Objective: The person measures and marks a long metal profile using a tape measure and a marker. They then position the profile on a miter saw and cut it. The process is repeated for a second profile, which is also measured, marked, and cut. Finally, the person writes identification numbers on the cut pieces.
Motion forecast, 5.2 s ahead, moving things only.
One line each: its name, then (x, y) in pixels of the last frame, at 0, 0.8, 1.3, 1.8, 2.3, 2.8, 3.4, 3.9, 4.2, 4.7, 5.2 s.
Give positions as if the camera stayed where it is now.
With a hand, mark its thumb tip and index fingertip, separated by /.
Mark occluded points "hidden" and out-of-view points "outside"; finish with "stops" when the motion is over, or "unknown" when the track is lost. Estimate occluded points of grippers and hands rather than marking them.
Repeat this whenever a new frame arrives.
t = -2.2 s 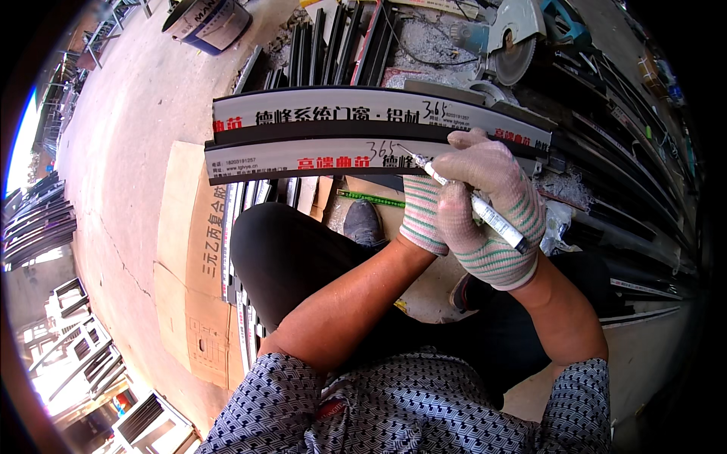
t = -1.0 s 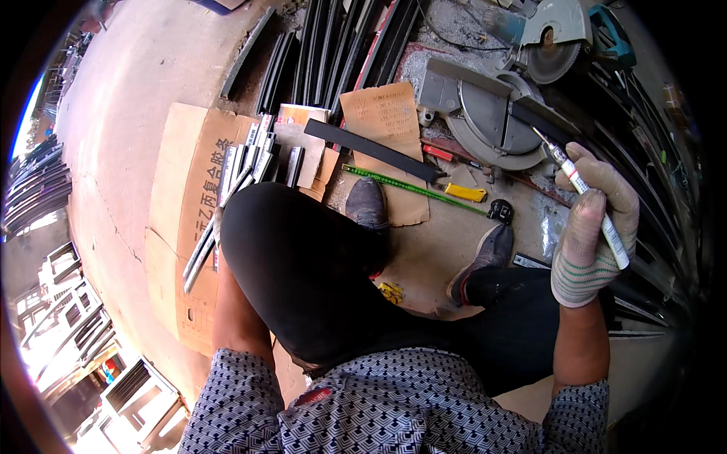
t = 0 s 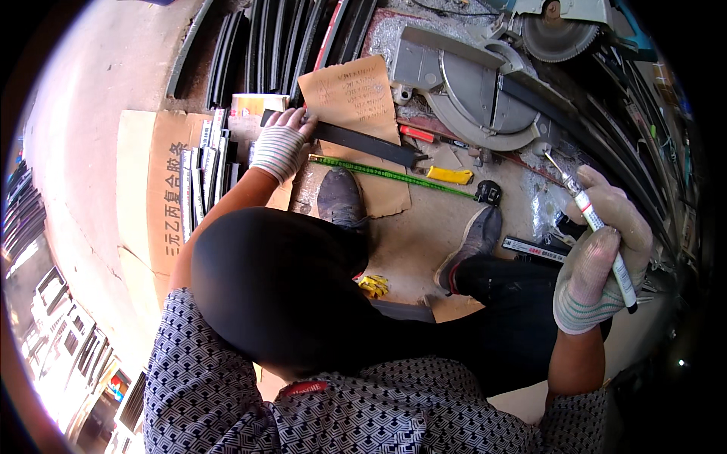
white marker pen: (598, 227) (601, 229) (613, 264) (620, 263) (593, 261) (587, 254) (590, 254) (604, 252) (600, 248) stops
pair of cut metal profiles with printed film: (343, 136) (361, 141) (427, 145) (671, 297) (652, 291) (634, 281) (633, 283) (638, 281) (637, 278) (636, 273) (642, 291)
left hand: (308, 141)/(313, 116) (307, 151)/(307, 133) (318, 142)/(316, 152) (486, 150)/(448, 165) (507, 173)/(462, 184) (504, 171)/(466, 189) (509, 174)/(463, 187) (505, 173)/(475, 189) (504, 171)/(475, 187) (510, 170)/(478, 186) (515, 176)/(464, 191)
right hand: (599, 240)/(601, 187) (597, 239)/(603, 191) (610, 257)/(618, 215) (611, 244)/(619, 228) (583, 242)/(586, 228) (575, 234)/(580, 217) (578, 238)/(582, 226) (590, 231)/(598, 220) (591, 229)/(592, 212) (584, 231)/(593, 221) (594, 230)/(598, 211)

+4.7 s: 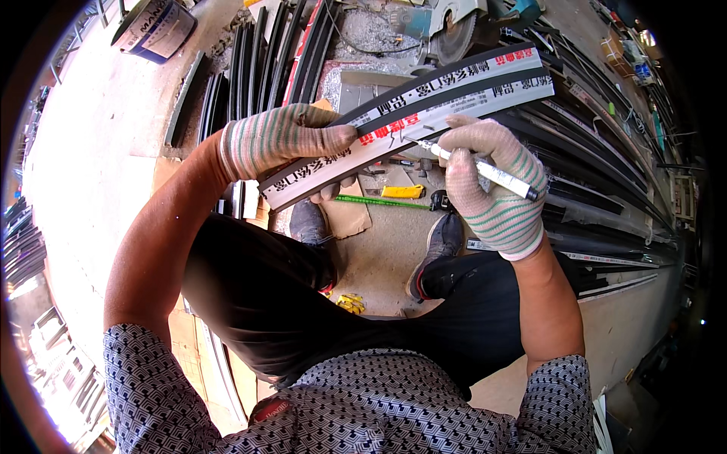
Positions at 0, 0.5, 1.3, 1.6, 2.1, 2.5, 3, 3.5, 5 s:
white marker pen: (476, 166) (478, 161) (482, 160) (500, 153) (489, 157) (495, 157) (475, 166) (452, 176) (444, 173)
pair of cut metal profiles with printed film: (403, 116) (403, 117) (404, 117) (408, 125) (410, 131) (410, 138) (408, 146) (405, 153) (405, 152)
left hand: (360, 130)/(366, 159) (361, 130)/(355, 164) (358, 134)/(362, 159) (362, 144)/(355, 167) (360, 157)/(355, 169) (359, 168)/(356, 165) (359, 179)/(358, 170) (361, 186)/(361, 168) (370, 180)/(366, 167)
right hand: (450, 157)/(450, 143) (459, 152)/(452, 135) (456, 146)/(456, 134) (483, 143)/(479, 119) (469, 139)/(463, 108) (474, 143)/(469, 124) (453, 159)/(452, 142) (433, 173)/(431, 154) (425, 168)/(422, 150)

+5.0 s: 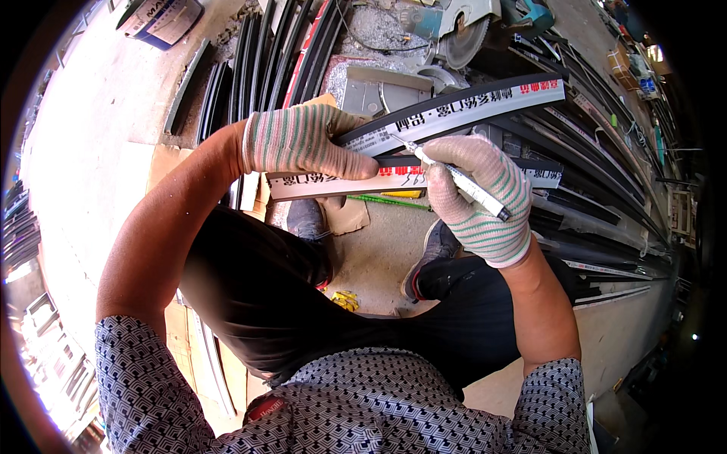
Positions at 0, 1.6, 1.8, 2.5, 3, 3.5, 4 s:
white marker pen: (453, 175) (463, 174) (463, 174) (465, 175) (472, 171) stops
right hand: (435, 169)/(433, 151) (446, 164)/(444, 145) (447, 164)/(442, 145) (446, 165)/(442, 150) (451, 162)/(451, 143) stops

